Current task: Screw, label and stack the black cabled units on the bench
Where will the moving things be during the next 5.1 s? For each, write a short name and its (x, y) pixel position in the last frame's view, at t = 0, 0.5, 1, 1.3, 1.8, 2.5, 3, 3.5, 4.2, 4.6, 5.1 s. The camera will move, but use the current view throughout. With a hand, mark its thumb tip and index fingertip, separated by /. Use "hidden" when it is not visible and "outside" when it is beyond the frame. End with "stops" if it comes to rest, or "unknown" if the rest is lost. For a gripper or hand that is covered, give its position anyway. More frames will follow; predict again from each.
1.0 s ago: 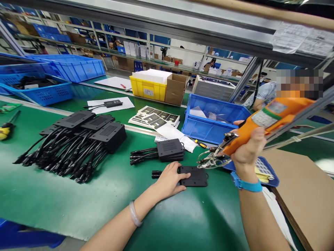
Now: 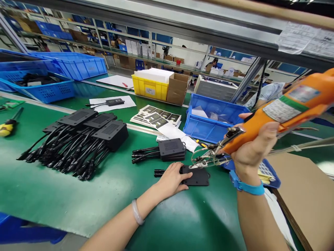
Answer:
orange electric screwdriver: (271, 116) (238, 127) (267, 132) (268, 134) (247, 145) (245, 121) (237, 125) (222, 128) (261, 134) (263, 131) (239, 140)
left hand: (187, 190)/(192, 174) (187, 190)/(193, 174) (188, 189)/(192, 174) (188, 189)/(191, 174) (188, 189)/(191, 175) (190, 189)/(196, 175) (191, 189)/(196, 175) (191, 190)/(196, 176) (191, 191)/(191, 167) (191, 191)/(191, 167) (193, 190)/(192, 172)
right hand: (276, 121)/(243, 118) (234, 131)/(219, 131) (262, 138)/(239, 131) (269, 141)/(239, 134) (235, 153)/(225, 148) (243, 125)/(223, 123) (234, 130)/(216, 128) (214, 134)/(205, 134) (262, 143)/(235, 136) (261, 139)/(231, 136) (231, 146)/(217, 143)

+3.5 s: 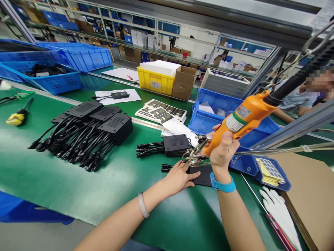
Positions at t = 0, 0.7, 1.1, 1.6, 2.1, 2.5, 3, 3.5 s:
orange electric screwdriver: (234, 125) (284, 134) (287, 130) (255, 139) (263, 151) outside (277, 104) (277, 104)
black cabled unit: (202, 175) (199, 172) (199, 171) (199, 172) (199, 173) (178, 142) (180, 151) hidden
batch of black cabled units: (177, 147) (177, 147) (177, 147) (177, 147) (177, 147) (176, 148) (177, 154) (179, 168)
left hand: (194, 186)/(200, 173) (195, 188)/(196, 164) (194, 188)/(196, 164) (197, 187)/(196, 169) (194, 186)/(197, 166) (171, 149)/(171, 131) (174, 164)/(178, 147) (171, 183)/(184, 152)
right hand: (226, 131)/(214, 131) (287, 144)/(252, 135) (285, 140)/(247, 134) (245, 145)/(228, 141) (263, 159)/(240, 147) outside/(306, 120) (263, 149)/(263, 137) (177, 187)/(192, 153)

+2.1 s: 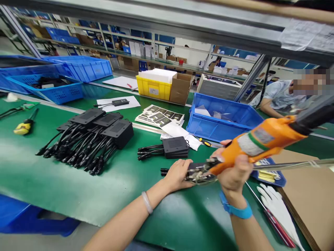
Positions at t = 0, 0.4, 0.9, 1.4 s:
orange electric screwdriver: (249, 146) (318, 120) (261, 105) (261, 105)
black cabled unit: (198, 172) (177, 143) (179, 152) hidden
batch of black cabled units: (175, 149) (176, 149) (178, 156) (180, 169)
left hand: (193, 185)/(196, 166) (171, 150)/(170, 134) (174, 164)/(177, 148) (172, 183)/(183, 153)
right hand: (247, 151)/(230, 143) outside/(282, 118) (252, 145)/(252, 135) (177, 186)/(191, 153)

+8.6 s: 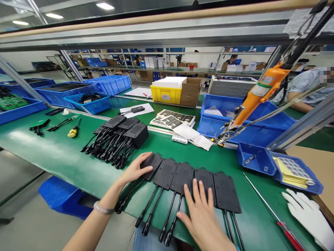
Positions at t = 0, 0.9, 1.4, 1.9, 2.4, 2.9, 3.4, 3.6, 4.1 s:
batch of black cabled units: (184, 180) (194, 184) stops
curled white label sheet: (180, 139) (180, 139) (180, 139) (184, 148) (204, 165) (201, 163) (200, 165) (197, 164) (196, 165)
left hand: (153, 167)/(153, 153) (166, 193)/(156, 156) (174, 145)/(174, 140) (182, 146)/(181, 145) (203, 170)/(204, 165) (203, 163)/(202, 165) (202, 162)/(200, 162) (203, 168)/(200, 162) (201, 166)/(196, 158)
right hand: (178, 210)/(184, 185) (226, 205)/(231, 182) unknown

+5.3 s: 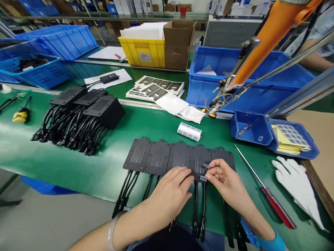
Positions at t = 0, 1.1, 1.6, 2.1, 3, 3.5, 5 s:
curled white label sheet: (189, 132) (189, 132) (189, 132) (189, 132) (189, 132) (189, 132) (185, 139)
small silver sticker: (206, 166) (206, 169) (211, 162) (230, 179) (227, 183) (228, 182) (226, 185)
left hand: (191, 190)/(195, 178) (205, 220)/(201, 181) (205, 217)/(202, 182) (210, 210)/(199, 177) (222, 224)/(222, 181) (226, 225)/(227, 184) (179, 144)/(182, 135)
right hand: (206, 172)/(209, 168) (206, 174)/(209, 172) (211, 171)/(214, 166) (234, 174)/(232, 181) (229, 178)/(229, 185) (230, 178)/(230, 183) (193, 139)/(193, 138)

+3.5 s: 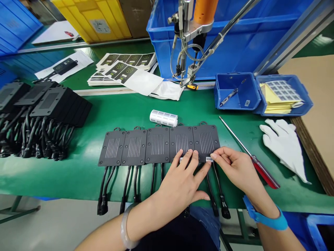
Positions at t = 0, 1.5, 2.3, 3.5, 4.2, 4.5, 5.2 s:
small silver sticker: hidden hidden hidden (155, 112) (154, 137) (162, 101) (155, 103)
left hand: (210, 199)/(209, 161) (153, 129)/(154, 117) (150, 123)/(153, 123) (152, 121)/(155, 121) (143, 120)/(147, 119) (146, 110)/(151, 103) (151, 117)/(154, 113)
right hand: (212, 154)/(213, 159) (167, 120)/(168, 119) (168, 119)/(168, 121) (160, 118)/(155, 116) (155, 139)/(159, 137) (164, 110)/(166, 103) (161, 118)/(157, 106)

